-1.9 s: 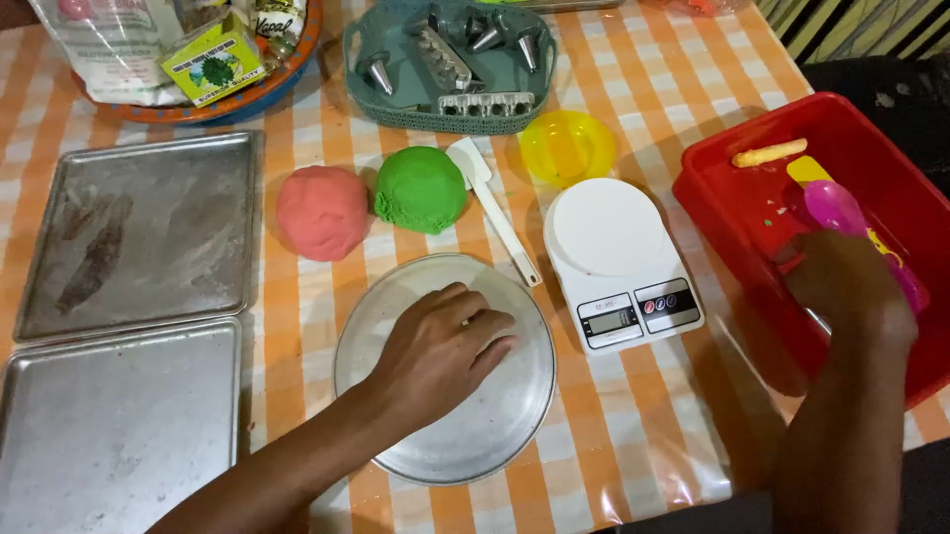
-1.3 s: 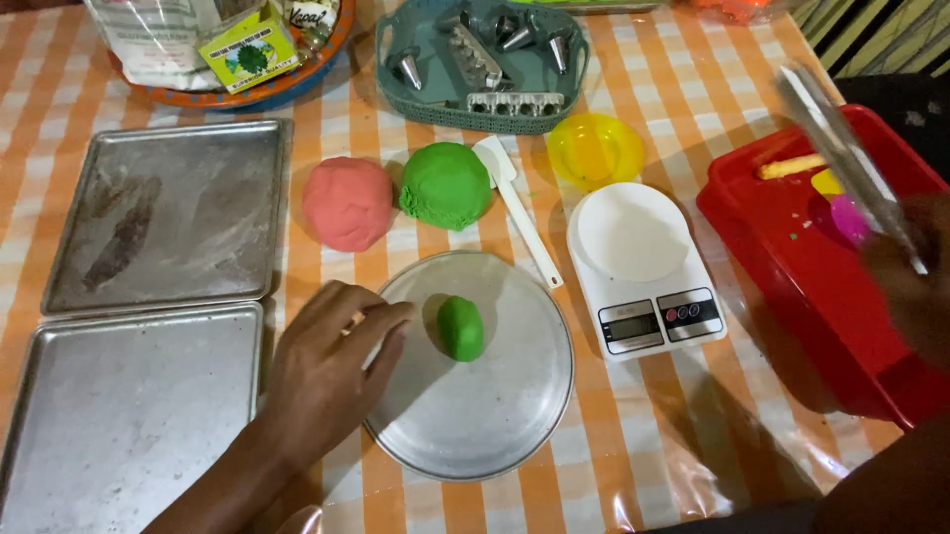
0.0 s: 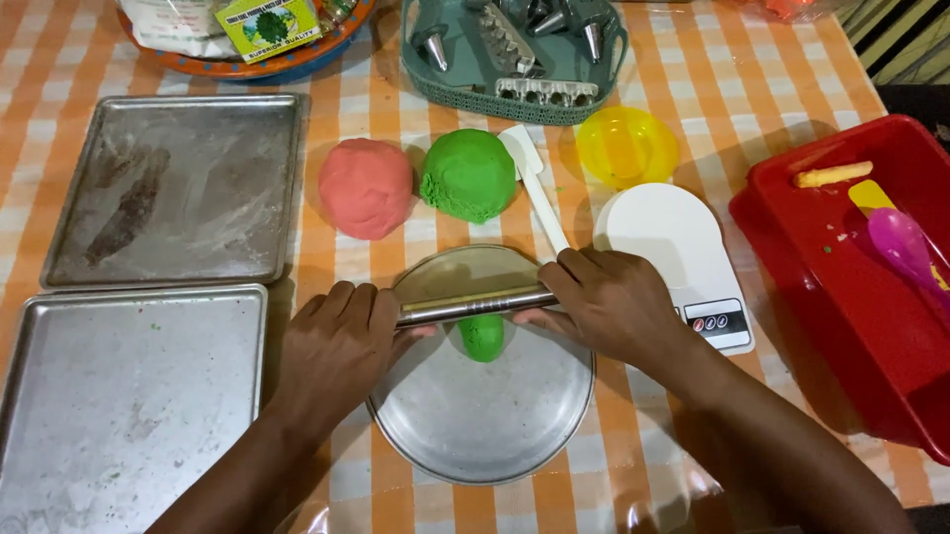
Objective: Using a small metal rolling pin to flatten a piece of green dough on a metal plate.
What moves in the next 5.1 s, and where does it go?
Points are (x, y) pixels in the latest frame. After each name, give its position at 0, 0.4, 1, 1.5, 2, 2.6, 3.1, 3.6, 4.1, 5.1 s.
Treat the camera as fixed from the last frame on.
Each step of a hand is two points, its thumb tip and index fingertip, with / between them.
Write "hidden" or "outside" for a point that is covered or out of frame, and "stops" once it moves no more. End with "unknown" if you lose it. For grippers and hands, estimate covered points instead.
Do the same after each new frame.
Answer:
metal rolling pin: (481, 304) (491, 325) (539, 353) (479, 305) (481, 316) (486, 345) (485, 343) (484, 324) (488, 349) (486, 331)
left hand: (429, 326)/(381, 316) (451, 348)/(402, 335) (421, 341)/(410, 363) (412, 329)/(376, 322) (416, 342)/(417, 320) (424, 367)/(415, 355) (424, 358)/(402, 357) (415, 347)/(412, 320) (427, 372)/(413, 357) (425, 345)/(424, 312)
right hand: (518, 314)/(551, 282) (479, 333)/(508, 315) (499, 346)/(559, 376) (531, 303)/(537, 285) (537, 318)/(526, 293) (541, 357)/(546, 340) (545, 349)/(541, 335) (538, 324)/(528, 305) (544, 361)/(543, 335) (545, 341)/(534, 302)

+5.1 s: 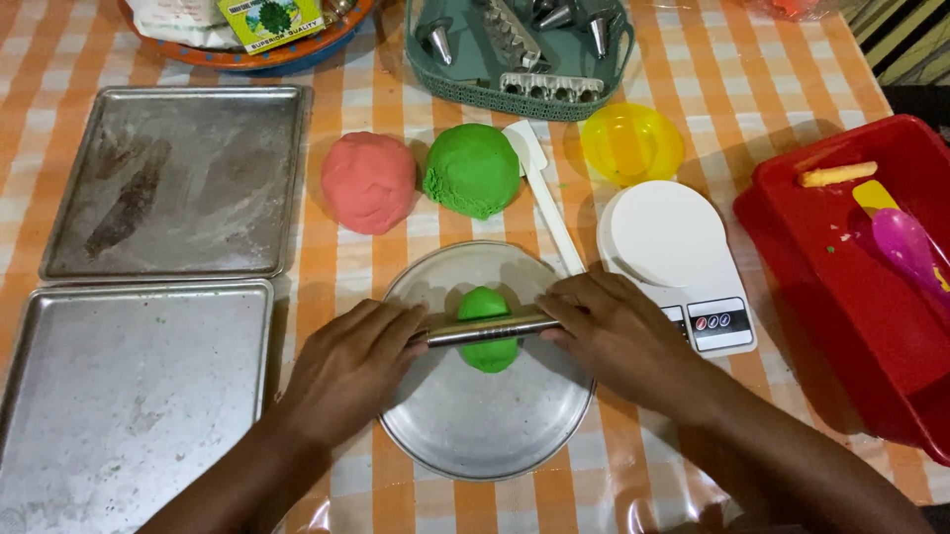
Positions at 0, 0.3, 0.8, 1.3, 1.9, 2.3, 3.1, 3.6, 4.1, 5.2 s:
metal rolling pin: (488, 328) (490, 324) (486, 310) (481, 292) (479, 287) (482, 299) (492, 334) (499, 362) (497, 353) (489, 312)
left hand: (427, 342)/(426, 308) (453, 372)/(427, 289) (452, 350)/(423, 266) (442, 305)/(409, 219) (442, 295)/(409, 209) (450, 332)/(420, 242) (459, 417)/(434, 314) (470, 482)/(437, 364) (473, 459)/(438, 349) (460, 356)/(422, 269)
right hand: (547, 339)/(537, 300) (520, 366)/(536, 268) (514, 331)/(529, 243) (508, 289)/(515, 207) (507, 280)/(514, 204) (511, 321)/(518, 233) (528, 410)/(541, 298) (548, 466)/(556, 350) (537, 446)/(552, 333) (516, 343)/(527, 250)

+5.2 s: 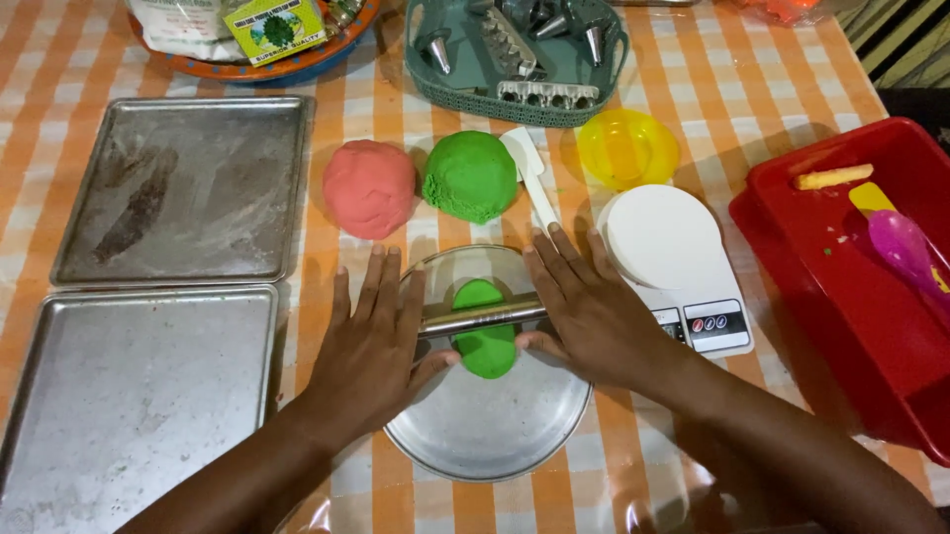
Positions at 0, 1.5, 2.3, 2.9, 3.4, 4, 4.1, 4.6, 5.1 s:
metal rolling pin: (487, 314) (480, 280) (483, 304) (489, 324) (490, 332) (493, 347) (493, 352) (493, 367) (491, 340)
left hand: (459, 357)/(421, 272) (451, 321)/(416, 240) (459, 385)/(422, 293) (462, 440)/(426, 334) (466, 440)/(422, 332) (471, 473)/(428, 358) (472, 480)/(429, 367) (470, 524)/(432, 401) (469, 450)/(433, 348)
right hand: (513, 345)/(524, 254) (507, 302)/(523, 213) (524, 363)/(536, 264) (539, 418)/(549, 308) (540, 419)/(553, 306) (548, 439)/(560, 330) (550, 445)/(562, 339) (558, 473)/(563, 373) (537, 424)/(556, 314)

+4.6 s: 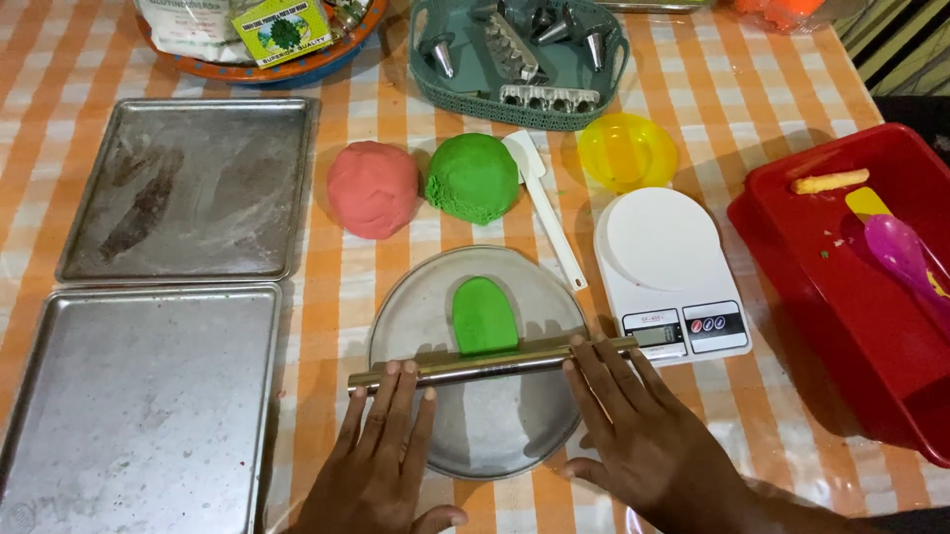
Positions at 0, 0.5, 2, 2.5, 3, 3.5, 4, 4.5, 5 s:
metal rolling pin: (493, 365) (492, 339) (477, 284) (474, 274) (477, 287) (483, 305) (488, 319) (490, 331) (490, 352)
left hand: (470, 520)/(433, 398) (468, 448)/(434, 346) (446, 301)/(404, 217) (447, 279)/(399, 207) (456, 313)/(408, 236) (462, 359)/(421, 277) (463, 392)/(427, 300) (460, 430)/(429, 330) (465, 482)/(428, 369)
right hand: (557, 471)/(563, 371) (536, 423)/(556, 313) (505, 288)/(524, 201) (498, 255)/(519, 191) (499, 293)/(521, 219) (512, 336)/(526, 252) (524, 376)/(538, 275) (537, 411)/(548, 311) (550, 463)/(556, 351)

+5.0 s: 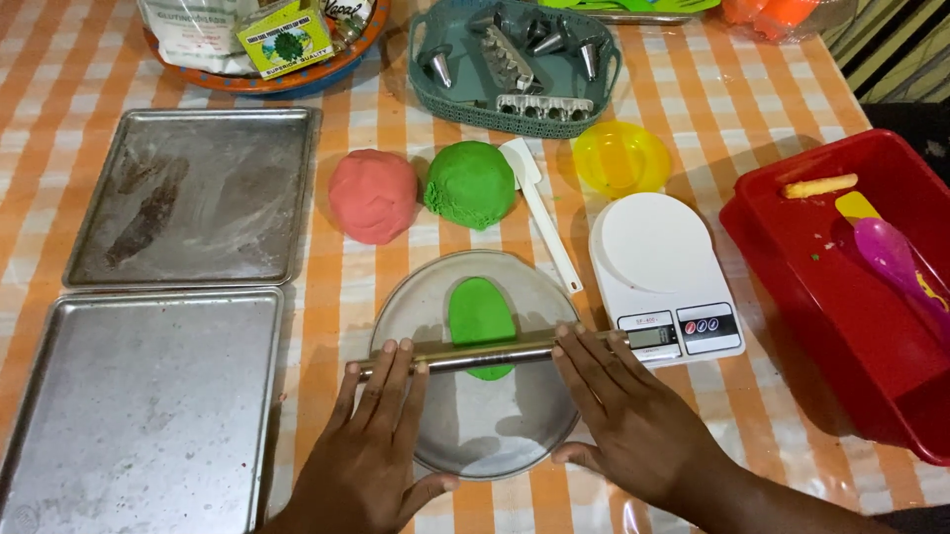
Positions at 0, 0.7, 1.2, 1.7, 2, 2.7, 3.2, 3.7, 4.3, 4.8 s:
metal rolling pin: (488, 353) (489, 361) (487, 336) (482, 315) (478, 305) (473, 284) (478, 306) (485, 326) (489, 347) (490, 365)
left hand: (464, 482)/(428, 370) (467, 479)/(422, 369) (459, 414)/(416, 322) (449, 362)/(410, 280) (444, 335)/(407, 253) (439, 292)/(400, 207) (452, 350)/(418, 258) (460, 399)/(427, 305) (462, 451)/(432, 342) (471, 491)/(437, 378)
right hand: (548, 463)/(553, 352) (542, 467)/(558, 351) (527, 397)/(543, 292) (515, 346)/(528, 251) (507, 322)/(522, 228) (500, 275)/(507, 191) (508, 328)/(515, 243) (522, 382)/(533, 288) (541, 428)/(545, 333) (547, 462)/(553, 361)

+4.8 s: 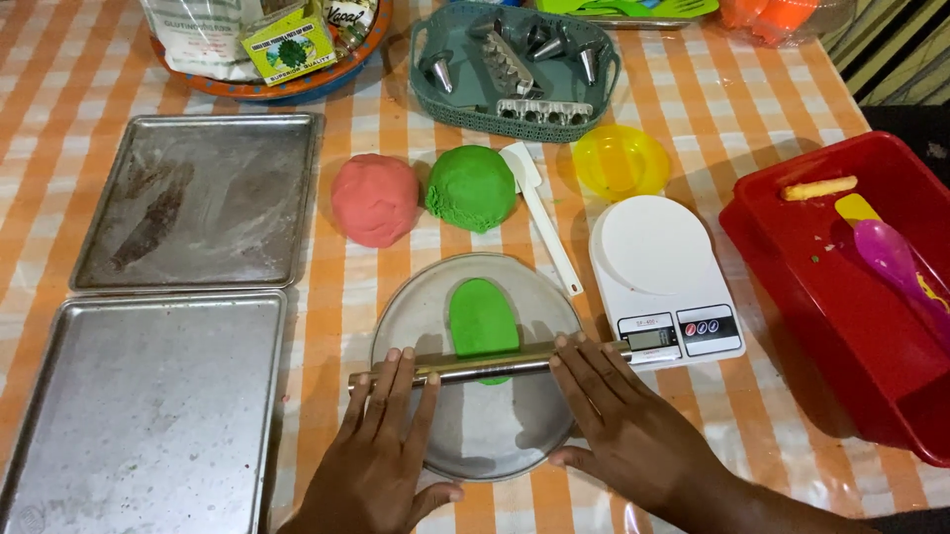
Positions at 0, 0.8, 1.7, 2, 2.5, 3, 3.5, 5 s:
metal rolling pin: (490, 366) (489, 354) (481, 317) (479, 305) (472, 284) (470, 272) (477, 299) (489, 362)
left hand: (471, 492)/(438, 380) (471, 464)/(432, 356) (458, 362)/(422, 278) (453, 333)/(417, 251) (447, 279)/(401, 194) (445, 254)/(398, 186) (461, 325)/(417, 243) (474, 493)/(440, 382)
right hand: (547, 463)/(552, 362) (541, 444)/(548, 338) (513, 353)/(525, 262) (505, 324)/(519, 240) (499, 265)/(503, 190) (492, 241)/(501, 184) (497, 319)/(510, 239) (533, 474)/(544, 361)

